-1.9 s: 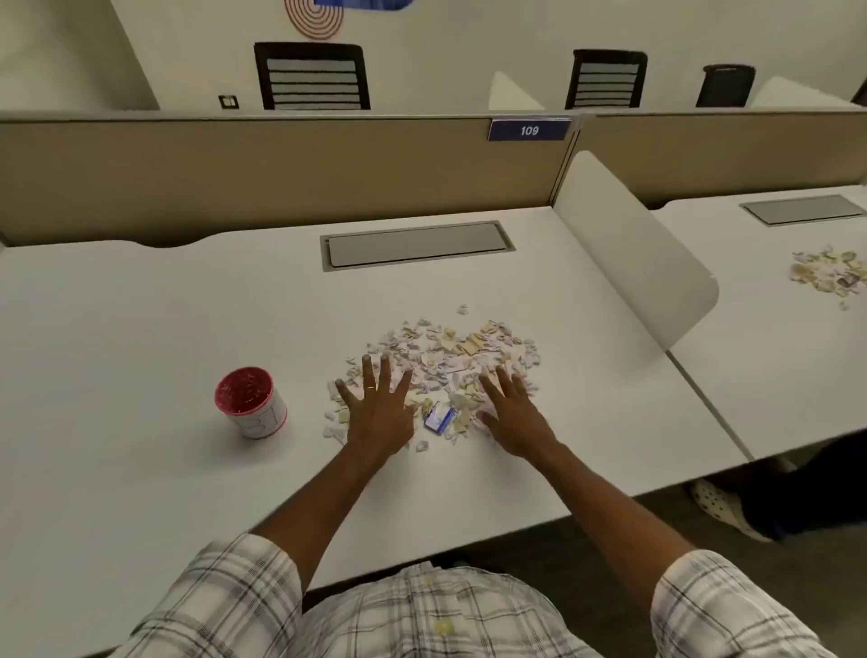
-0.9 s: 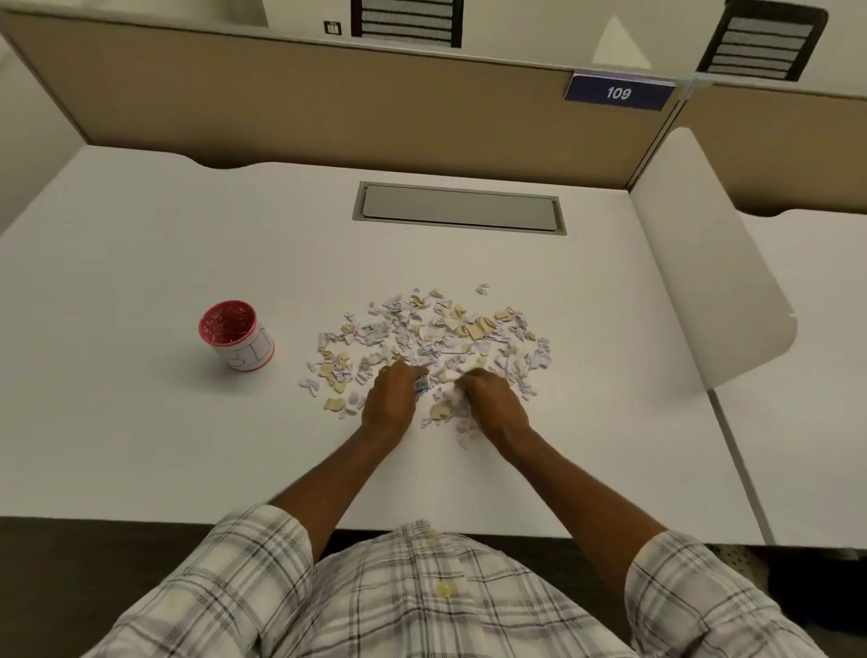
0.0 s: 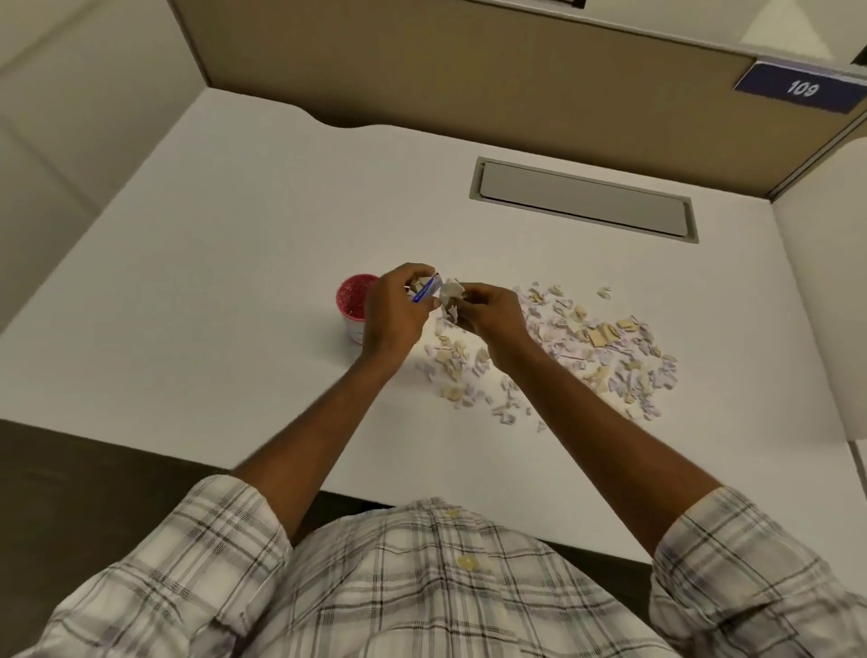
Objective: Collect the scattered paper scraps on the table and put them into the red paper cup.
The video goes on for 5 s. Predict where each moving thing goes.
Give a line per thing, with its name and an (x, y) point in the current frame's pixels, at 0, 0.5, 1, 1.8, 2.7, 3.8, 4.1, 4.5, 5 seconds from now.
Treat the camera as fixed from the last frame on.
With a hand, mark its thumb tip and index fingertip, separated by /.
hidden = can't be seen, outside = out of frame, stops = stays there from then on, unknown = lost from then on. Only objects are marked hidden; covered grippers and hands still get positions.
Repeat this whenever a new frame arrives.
blue and white paper piece: (425, 289) (353, 291) hidden hidden hidden hidden hidden hidden hidden
loose paper scraps: (583, 353) (583, 353) (583, 353) (583, 353) (583, 353) (583, 353) (561, 340) (558, 341) (590, 338)
bunch of paper scraps: (447, 293) (366, 276) (367, 276) (361, 279) (364, 299) stops
bunch of paper scraps: hidden hidden hidden hidden hidden hidden hidden (500, 367) (544, 379)
left hand: (439, 297)/(428, 271) (374, 292)/(355, 276) (378, 296)/(365, 286) (352, 293)/(347, 275) (335, 290)/(343, 281) (334, 389)/(330, 364) (402, 414)/(404, 384) (505, 409)/(488, 347) (516, 396)/(529, 358)
right hand: (453, 305)/(450, 293) (373, 289)/(370, 281) (384, 288)/(370, 280) (385, 290)/(373, 275) (402, 365)/(396, 340) (459, 371)/(450, 351) (532, 394)/(547, 359) (527, 396)/(509, 363) (551, 381)/(548, 363)

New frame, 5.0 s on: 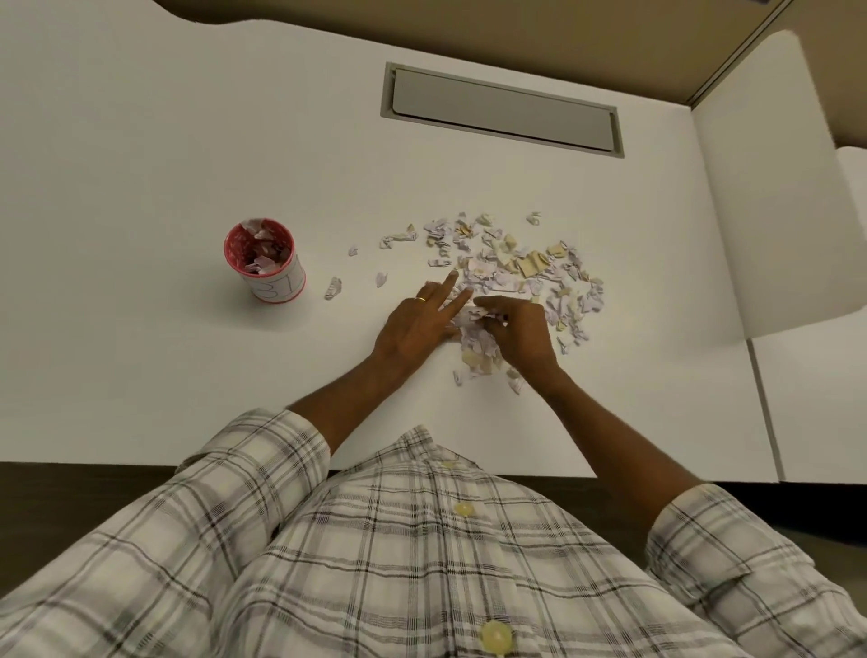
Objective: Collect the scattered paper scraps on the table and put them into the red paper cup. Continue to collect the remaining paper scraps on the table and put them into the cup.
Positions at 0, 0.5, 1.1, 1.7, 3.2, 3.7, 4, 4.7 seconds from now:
loose paper scraps: (501, 271) (501, 271) (501, 271) (501, 271) (490, 287) (491, 281) (484, 289) (457, 287)
bunch of paper scraps: (477, 317) (512, 306) (371, 243) (252, 231) hidden (263, 257) (262, 256) (259, 252)
bunch of paper scraps: hidden hidden hidden hidden hidden hidden (458, 328) (443, 318)
left hand: (450, 339)/(460, 297) (449, 319)/(456, 319) (304, 239)/(306, 230) (215, 223)/(212, 188) (268, 266)/(270, 241) (262, 242)/(277, 237) (261, 260)/(260, 246) (383, 284)/(388, 274)
right hand: (484, 319)/(480, 301) (506, 317)/(505, 303) (372, 260)/(364, 241) (274, 236)/(251, 224) (496, 348)/(516, 307) (457, 332)/(479, 294) (527, 287)/(549, 263) (472, 337)/(476, 310)

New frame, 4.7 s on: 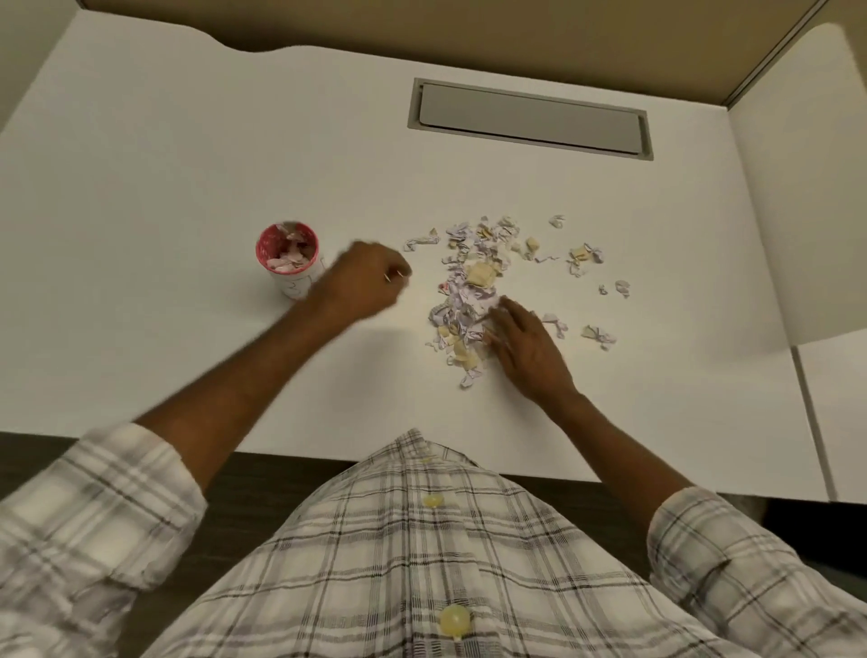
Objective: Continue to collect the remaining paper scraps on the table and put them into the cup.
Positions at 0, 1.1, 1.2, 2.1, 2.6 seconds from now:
loose paper scraps: (474, 285) (484, 251) stops
bunch of paper scraps: (463, 319) (456, 299) (451, 293) (294, 227) (287, 228)
left hand: (402, 281)/(408, 272) (431, 301)/(433, 308) (428, 288)/(430, 289) (272, 233)/(270, 241) (276, 235)/(274, 218)
right hand: (490, 336)/(496, 310) (478, 315)/(474, 304) (467, 307)/(468, 297) (304, 251)/(297, 234) (303, 228)/(285, 223)

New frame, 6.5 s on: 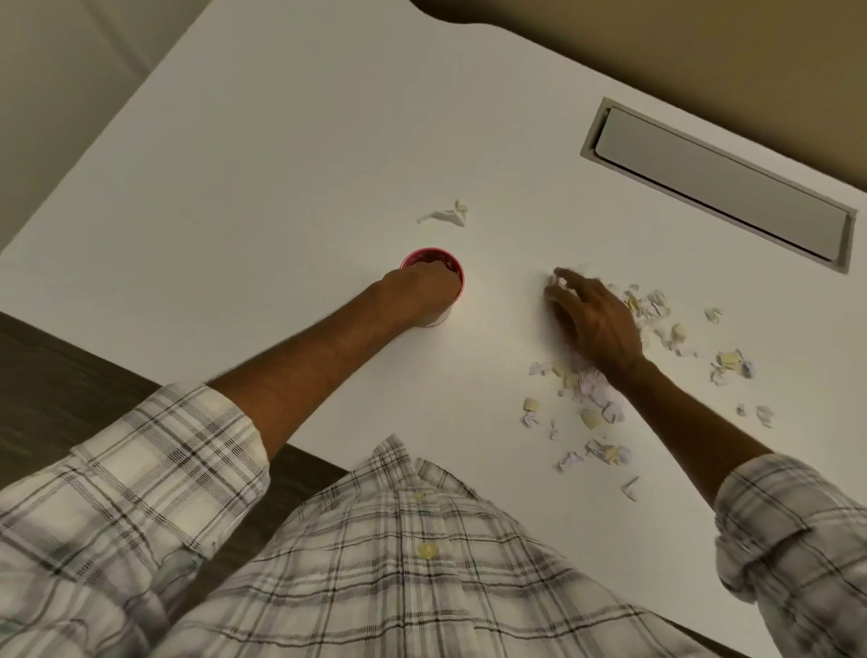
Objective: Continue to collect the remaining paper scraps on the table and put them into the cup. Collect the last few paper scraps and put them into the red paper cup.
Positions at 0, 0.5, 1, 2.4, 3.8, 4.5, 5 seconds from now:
loose paper scraps: (630, 339) (623, 318) (596, 345) (619, 394) (619, 371) stops
bunch of paper scraps: hidden hidden hidden (615, 401) (445, 250) (432, 274) (437, 283)
right hand: (557, 301)/(554, 288) (474, 258)/(467, 228) (604, 326)/(628, 295) (618, 430)/(646, 390) (448, 252)/(453, 259) (460, 285)/(448, 250) (461, 284)/(458, 254)

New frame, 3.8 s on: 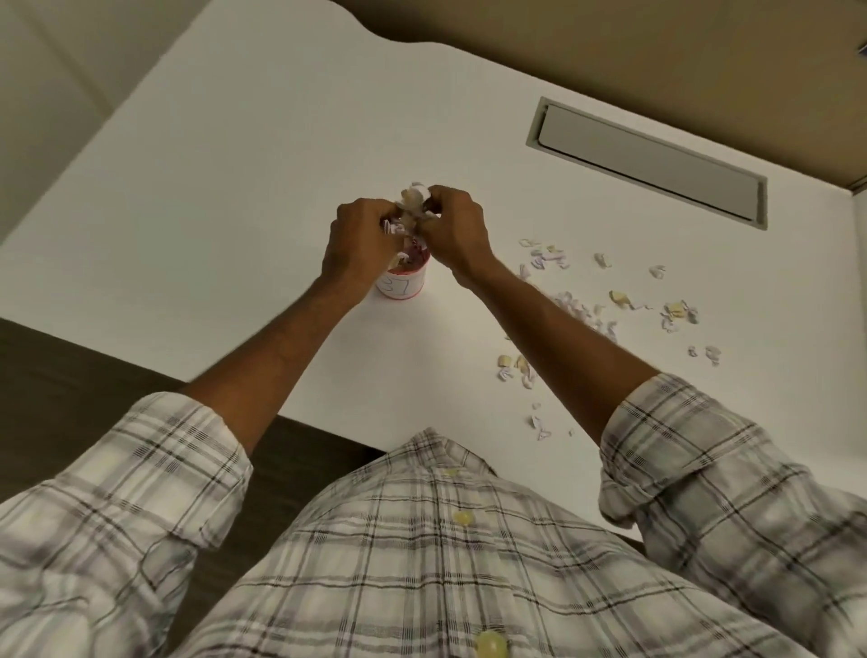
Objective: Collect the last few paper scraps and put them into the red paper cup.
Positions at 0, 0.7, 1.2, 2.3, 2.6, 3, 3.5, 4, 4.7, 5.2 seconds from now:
loose paper scraps: (580, 312) (580, 312) (580, 312) (580, 312) (580, 312) (580, 312) (580, 312) (580, 312) (582, 333) (584, 358)
bunch of paper scraps: (410, 213) (402, 237) (406, 244) (400, 249) stops
left hand: (411, 233)/(403, 219) (407, 246)/(401, 215) (400, 256)/(404, 208) (393, 242)/(396, 201) (399, 241)/(390, 196) (405, 259)/(391, 204) (357, 205)/(367, 189) (349, 294)/(342, 260) (424, 409)/(425, 371) (543, 390)/(532, 332)
right hand: (414, 215)/(418, 223) (427, 245)/(414, 215) (427, 242)/(422, 215) (437, 277)/(408, 251) (431, 271)/(398, 255) (422, 274)/(396, 261) (463, 263)/(433, 238) (512, 381)/(513, 343) (607, 349)/(641, 327) (615, 376)/(625, 349)

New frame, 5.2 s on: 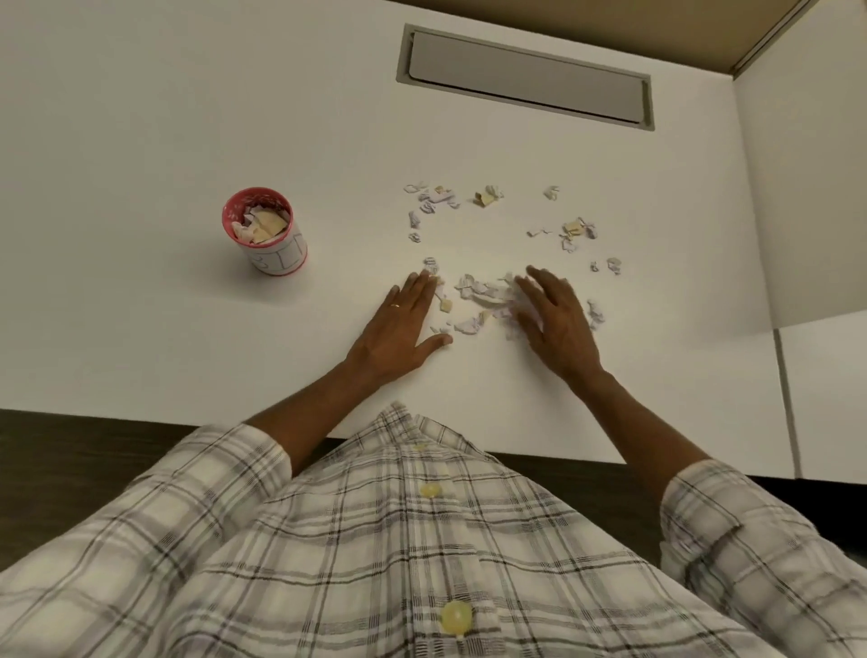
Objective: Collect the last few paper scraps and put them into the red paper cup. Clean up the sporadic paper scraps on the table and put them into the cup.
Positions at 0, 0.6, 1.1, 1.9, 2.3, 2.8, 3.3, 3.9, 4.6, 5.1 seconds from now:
loose paper scraps: (488, 296) (491, 210) stops
small bunch of paper scraps: hidden (482, 289) (461, 263) (258, 214) (266, 223) (243, 218) hidden hidden hidden hidden
bunch of white paper scraps: (508, 298) (487, 298) (502, 268) (472, 271) (449, 278) (287, 199) (258, 218) stops
left hand: (446, 336)/(427, 280) (481, 313)/(488, 285) (446, 262)/(453, 252) (250, 212)/(267, 200) (256, 229)/(269, 219) (183, 220)/(186, 203) (205, 305)/(181, 273) (202, 304)/(182, 273) (212, 306)/(188, 282) (282, 351)/(259, 324)
right hand: (517, 307)/(524, 278) (494, 322)/(490, 291) (508, 281)/(501, 272) (464, 276)/(468, 264) (434, 272)/(445, 266) (265, 199)/(272, 190) (267, 215)/(242, 183) (329, 311)/(313, 283) (479, 351)/(538, 303) (443, 311)/(430, 296)

